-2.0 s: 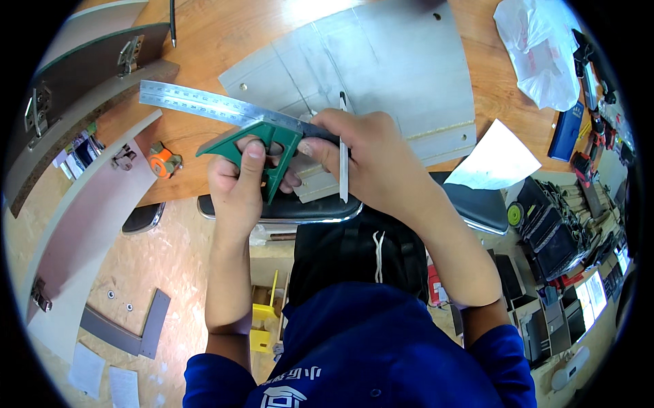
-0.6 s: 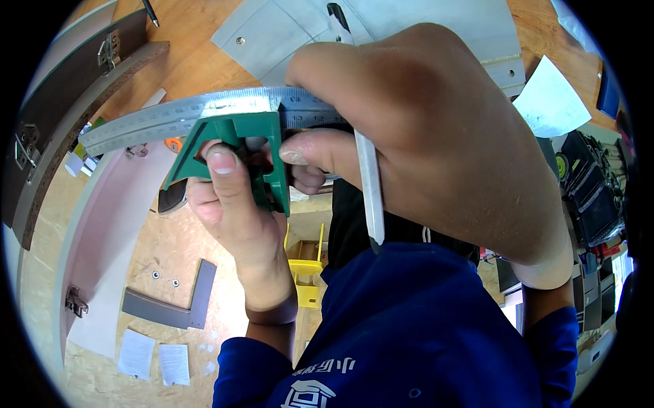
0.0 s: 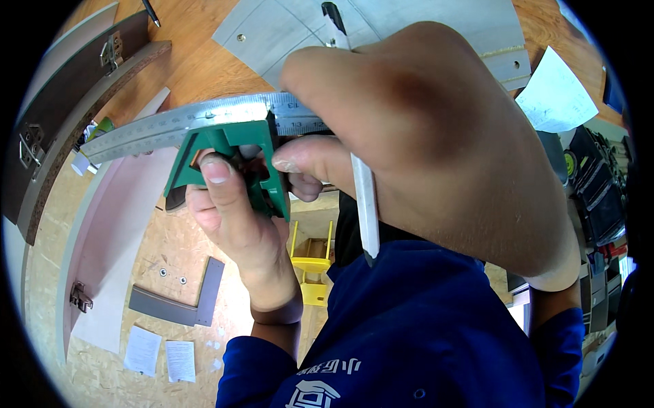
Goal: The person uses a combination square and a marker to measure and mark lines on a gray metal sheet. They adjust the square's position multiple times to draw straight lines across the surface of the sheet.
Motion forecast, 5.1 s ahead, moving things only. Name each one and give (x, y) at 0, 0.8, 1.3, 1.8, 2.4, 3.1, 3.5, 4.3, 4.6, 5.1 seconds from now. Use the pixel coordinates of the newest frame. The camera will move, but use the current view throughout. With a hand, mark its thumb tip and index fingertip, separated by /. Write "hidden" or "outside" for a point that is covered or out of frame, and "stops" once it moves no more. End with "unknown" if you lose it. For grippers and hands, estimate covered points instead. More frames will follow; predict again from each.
green combination square with steel ruler: (237, 128) (243, 129) (240, 119) (236, 106) (227, 96) (256, 91) (252, 16) outside outside outside
white marker pen with black tip: (357, 148) (370, 152) (368, 143) (363, 130) (355, 119) (367, 99) (366, 49) (379, 74) (371, 68) (371, 75)
left hand: (198, 162)/(233, 140) (209, 166)/(243, 137) (202, 157)/(246, 129) (198, 146)/(235, 126) (188, 135)/(221, 120) (252, 112)/(272, 110) (252, 31)/(256, 32) outside outside outside
right hand: (300, 170)/(323, 117) (311, 172)/(334, 119) (310, 156)/(336, 106) (304, 141)/(332, 90) (296, 123)/(329, 73) (324, 112)/(350, 80) (329, 62)/(333, 23) (375, 76)/(351, 60) (370, 70)/(345, 54) (374, 77)/(353, 62)

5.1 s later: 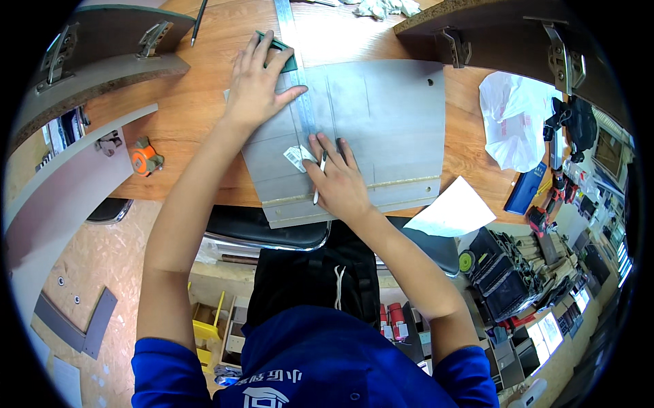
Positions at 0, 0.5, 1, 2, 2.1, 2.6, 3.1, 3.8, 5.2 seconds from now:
white marker pen with black tip: (320, 177) (317, 184) (344, 179) (326, 170) (326, 168) (326, 169) (327, 167) (328, 166) (338, 183)
left hand: (300, 85)/(289, 49) (301, 106)/(284, 52) (297, 118)/(284, 52) (300, 127)/(286, 63) stops
right hand: (321, 179)/(311, 164) (317, 189)/(306, 170) (329, 180)/(328, 166) (314, 161)/(324, 159) (314, 159)/(324, 157) (314, 160)/(324, 158) (317, 157)/(326, 157) (318, 157)/(328, 157) (322, 171)/(326, 165)

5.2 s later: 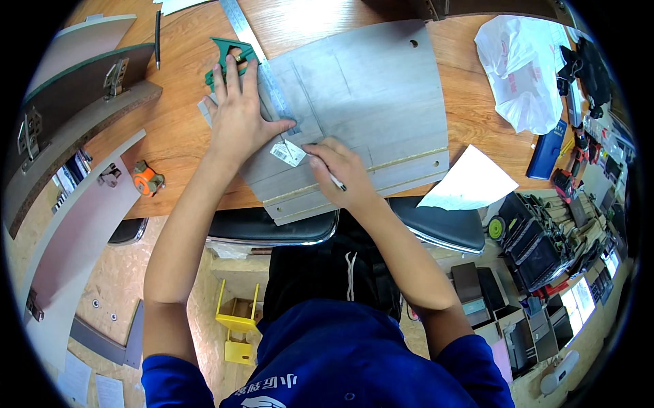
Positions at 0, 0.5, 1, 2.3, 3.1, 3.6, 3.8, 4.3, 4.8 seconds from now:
green combination square with steel ruler: (256, 61) (257, 61) (258, 61) (248, 66) (241, 73) (234, 78) (228, 81) (218, 87) (218, 89)
white marker pen with black tip: (329, 173) (321, 157) (321, 156) (305, 162) (301, 166) (288, 170) (281, 172) (277, 174) (296, 170)
left hand: (287, 122)/(252, 60) (285, 120)/(252, 60) (285, 121)/(252, 61) (276, 124)/(242, 67) (270, 128)/(234, 74) (260, 133)/(224, 79) (257, 133)/(219, 82) (249, 137)/(211, 88) (251, 137)/(214, 89)
right hand: (310, 164)/(313, 157) (311, 154)/(319, 149) (308, 149)/(316, 147) (293, 152)/(300, 150) (288, 156)/(293, 154) (275, 160)/(281, 158) (269, 161)/(278, 164) (263, 163)/(269, 163) (282, 158)/(288, 157)

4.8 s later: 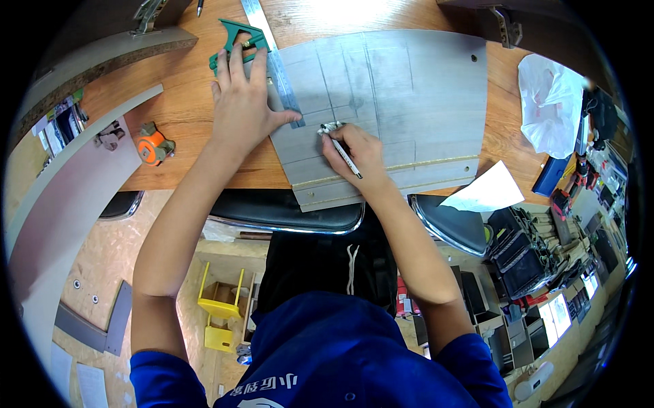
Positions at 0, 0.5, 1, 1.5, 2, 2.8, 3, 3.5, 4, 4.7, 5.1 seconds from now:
green combination square with steel ruler: (268, 51) (296, 41) (318, 39) (322, 40) (306, 40) (278, 155) (281, 158) (284, 147) (280, 150) (272, 152) (272, 150)
white marker pen with black tip: (342, 154) (353, 151) (363, 151) (369, 153) (483, 187) (473, 190) (393, 179) (377, 167) (375, 169) (363, 173) (367, 171)
left hand: (292, 111)/(264, 49) (317, 106)/(294, 43) (335, 103)/(315, 38) (333, 101)/(315, 38) (314, 59)/(290, 24) (280, 167)/(266, 192) (291, 170)/(287, 187) (298, 162)/(280, 166) (295, 168)/(276, 171) (285, 170)/(270, 171) (287, 168)/(272, 171)
right hand: (328, 139)/(337, 138) (340, 136)/(350, 138) (348, 137)/(358, 138) (354, 142)/(360, 137) (482, 173)/(494, 167) (462, 173)/(470, 166) (382, 176)/(379, 165) (369, 163)/(359, 152) (366, 167)/(358, 157) (354, 170)/(346, 160) (357, 168)/(350, 158)

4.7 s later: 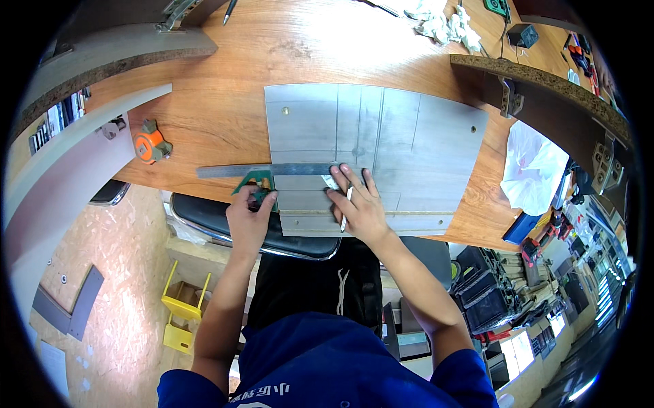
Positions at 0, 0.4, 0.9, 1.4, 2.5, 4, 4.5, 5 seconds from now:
white marker pen with black tip: (346, 208) (350, 207) (351, 208) (352, 209) (351, 205) (361, 177) (365, 196) (366, 194)
left hand: (274, 193)/(260, 191) (276, 192)/(262, 192) (276, 191)/(260, 191) (275, 190)/(261, 189) (314, 218)/(315, 191) (332, 216)/(330, 184) stops
right hand: (338, 204)/(333, 194) (341, 203)/(337, 193) (343, 204)/(339, 193) (342, 205)/(339, 196) (343, 201)/(340, 194) (350, 178)/(344, 168) (355, 197)/(350, 187) (356, 195)/(352, 186)

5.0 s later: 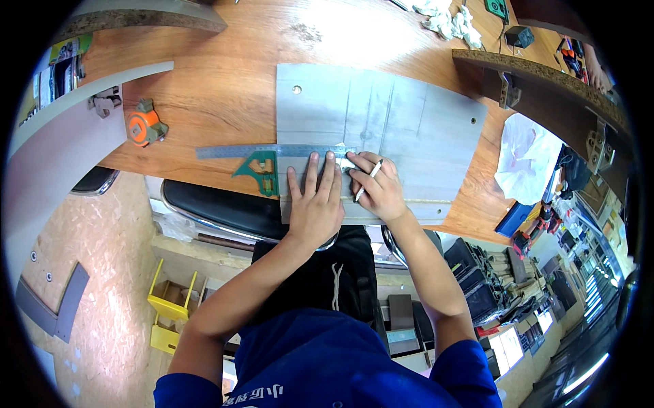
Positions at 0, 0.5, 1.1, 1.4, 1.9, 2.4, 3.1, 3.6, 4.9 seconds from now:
green combination square with steel ruler: (270, 155) (270, 151) (269, 149) (270, 149) (270, 150) (271, 152) (271, 150) (262, 157) (247, 200)
white marker pen with black tip: (368, 181) (369, 177) (370, 175) (370, 176) (370, 177) (370, 179) (371, 177) (346, 160) (301, 205)
left hand: (338, 203)/(335, 169) (336, 200)/(336, 164) (337, 198)/(336, 162) (338, 200)/(336, 165) (343, 202)/(338, 167) (342, 203)/(342, 172) (253, 166)/(241, 162) (239, 170)/(238, 165) (226, 219)/(235, 200)
right hand: (358, 182)/(355, 172) (356, 179)/(355, 169) (357, 177)/(353, 169) (357, 178)/(356, 171) (358, 179)/(356, 171) (359, 179)/(357, 170) (358, 178)/(358, 171) (324, 170)/(329, 150) (287, 215)/(297, 206)

